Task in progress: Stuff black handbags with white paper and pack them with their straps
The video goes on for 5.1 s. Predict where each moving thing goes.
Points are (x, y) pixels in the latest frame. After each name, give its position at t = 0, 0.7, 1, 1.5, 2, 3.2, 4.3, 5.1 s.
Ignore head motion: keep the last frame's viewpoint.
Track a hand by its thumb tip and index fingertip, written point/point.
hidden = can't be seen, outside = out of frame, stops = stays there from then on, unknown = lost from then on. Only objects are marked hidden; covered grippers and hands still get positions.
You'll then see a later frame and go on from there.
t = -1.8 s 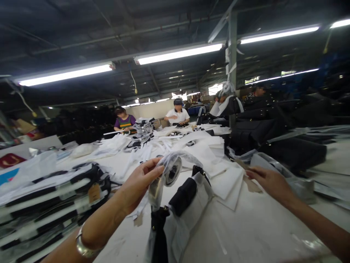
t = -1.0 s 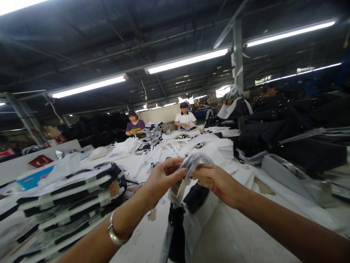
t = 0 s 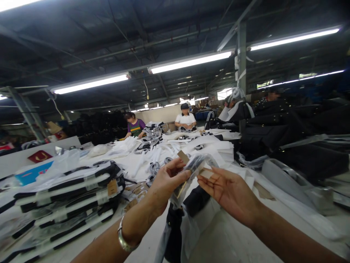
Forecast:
black handbag wrapped in white paper: (187, 216) (197, 217) (208, 216) (215, 213) (197, 218) (202, 202) (186, 215) (186, 219)
coiled strap in plastic: (189, 174) (185, 174) (181, 174) (180, 172) (182, 178) (167, 176) (185, 173) (188, 179)
small paper band: (197, 167) (189, 169) (183, 169) (181, 170) (188, 170) (169, 168) (192, 165) (196, 172)
left hand: (194, 171)/(188, 158) (196, 176)/(193, 166) (191, 175)/(188, 168) (183, 185)/(190, 166) (191, 180)/(190, 165) (181, 166)/(174, 163) (189, 172)/(186, 168) (193, 179)/(189, 174)
right hand: (209, 166)/(202, 167) (200, 167)/(200, 178) (198, 167)/(198, 175) (193, 171)/(195, 172) (197, 171)/(193, 174) (320, 173)/(320, 180) (292, 196)/(285, 199) (192, 175)/(199, 188)

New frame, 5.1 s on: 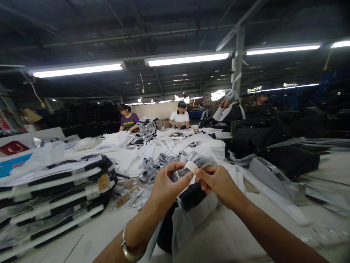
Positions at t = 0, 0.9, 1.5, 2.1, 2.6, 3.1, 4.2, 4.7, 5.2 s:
black handbag wrapped in white paper: (186, 210) (198, 221) (182, 197) (172, 189) (172, 189) (172, 189) (191, 205) (201, 211) (208, 218)
coiled strap in plastic: (183, 174) (189, 175) (183, 152) (186, 167) hidden hidden (173, 174) (191, 169) (193, 174)
small paper band: (191, 167) (194, 168) (190, 153) (190, 162) hidden hidden hidden hidden hidden
brown hang tag with string: hidden hidden hidden (137, 192) (139, 174) (168, 177) (209, 199) (220, 196) (220, 204)
left hand: (193, 172)/(188, 168) (202, 176)/(192, 171) (188, 212)/(174, 186) (139, 186)/(138, 186) (140, 162)/(141, 166) (161, 143)/(164, 146) (180, 186)/(181, 176) (190, 189)/(200, 185) (182, 196)/(185, 186)
right hand: (191, 169)/(196, 182) (202, 164)/(197, 156) (178, 146)/(177, 150) unknown

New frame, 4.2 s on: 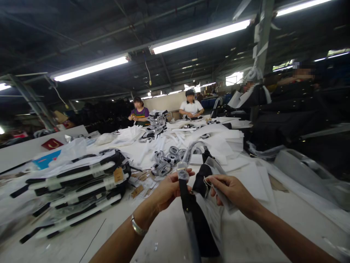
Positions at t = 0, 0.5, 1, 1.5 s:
black handbag wrapped in white paper: (202, 208) (215, 219) (224, 236) (224, 236)
coiled strap in plastic: (183, 169) (203, 166) (204, 173) hidden
brown hang tag with string: (224, 199) (240, 199) (240, 211) (217, 186)
left hand: (190, 183)/(191, 172) (202, 188)/(214, 185) (192, 198)/(195, 186) (210, 199)/(200, 170)
right hand: (208, 178)/(204, 181) (218, 185)/(211, 179) (232, 209)/(227, 207) (214, 192)/(210, 187)

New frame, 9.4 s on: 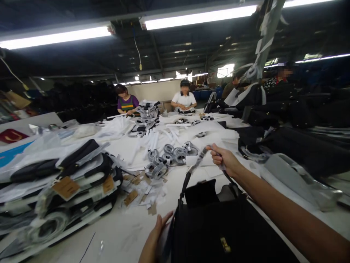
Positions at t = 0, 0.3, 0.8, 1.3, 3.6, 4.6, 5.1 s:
black handbag with gold clasp: (227, 230) (210, 214) (207, 211) (207, 211) (199, 212) (203, 205) (203, 205)
white paper sheet: hidden hidden hidden hidden (220, 145) (215, 139) (208, 139)
left hand: (160, 215)/(173, 208) (186, 245)/(182, 215) (197, 233)/(209, 224) (204, 239)/(212, 217) (209, 242)/(215, 233) unknown
right hand: (211, 143)/(205, 151) (227, 197)/(218, 179) (234, 229)/(217, 221) (225, 238)/(210, 213) (203, 215)/(206, 218) (218, 138)/(220, 139) (209, 149)/(204, 147)

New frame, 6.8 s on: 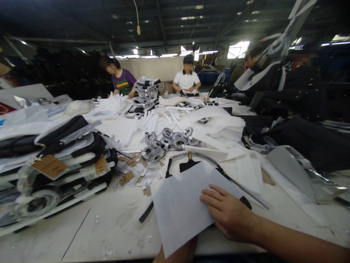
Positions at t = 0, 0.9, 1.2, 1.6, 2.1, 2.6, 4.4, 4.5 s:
black handbag with gold clasp: (197, 191) (197, 191) (197, 191) (197, 191) (197, 191) (197, 191) (194, 172) (194, 175)
white paper sheet: (191, 205) (200, 199) (204, 198) (201, 193) (199, 194) (199, 193) (195, 166) (195, 167)
left hand: (198, 232)/(197, 216) (194, 244)/(203, 232) (206, 216)/(210, 199) (200, 214)/(201, 195) (199, 211)/(199, 193) (199, 212)/(200, 193) (189, 174)/(186, 175) (189, 174)/(187, 174)
right hand: (214, 218)/(206, 213) (215, 220)/(196, 204) (211, 222)/(197, 201) (213, 211)/(201, 199) (210, 209)/(202, 200) (211, 208)/(202, 205) (209, 178)/(205, 176) (206, 175)/(201, 173)

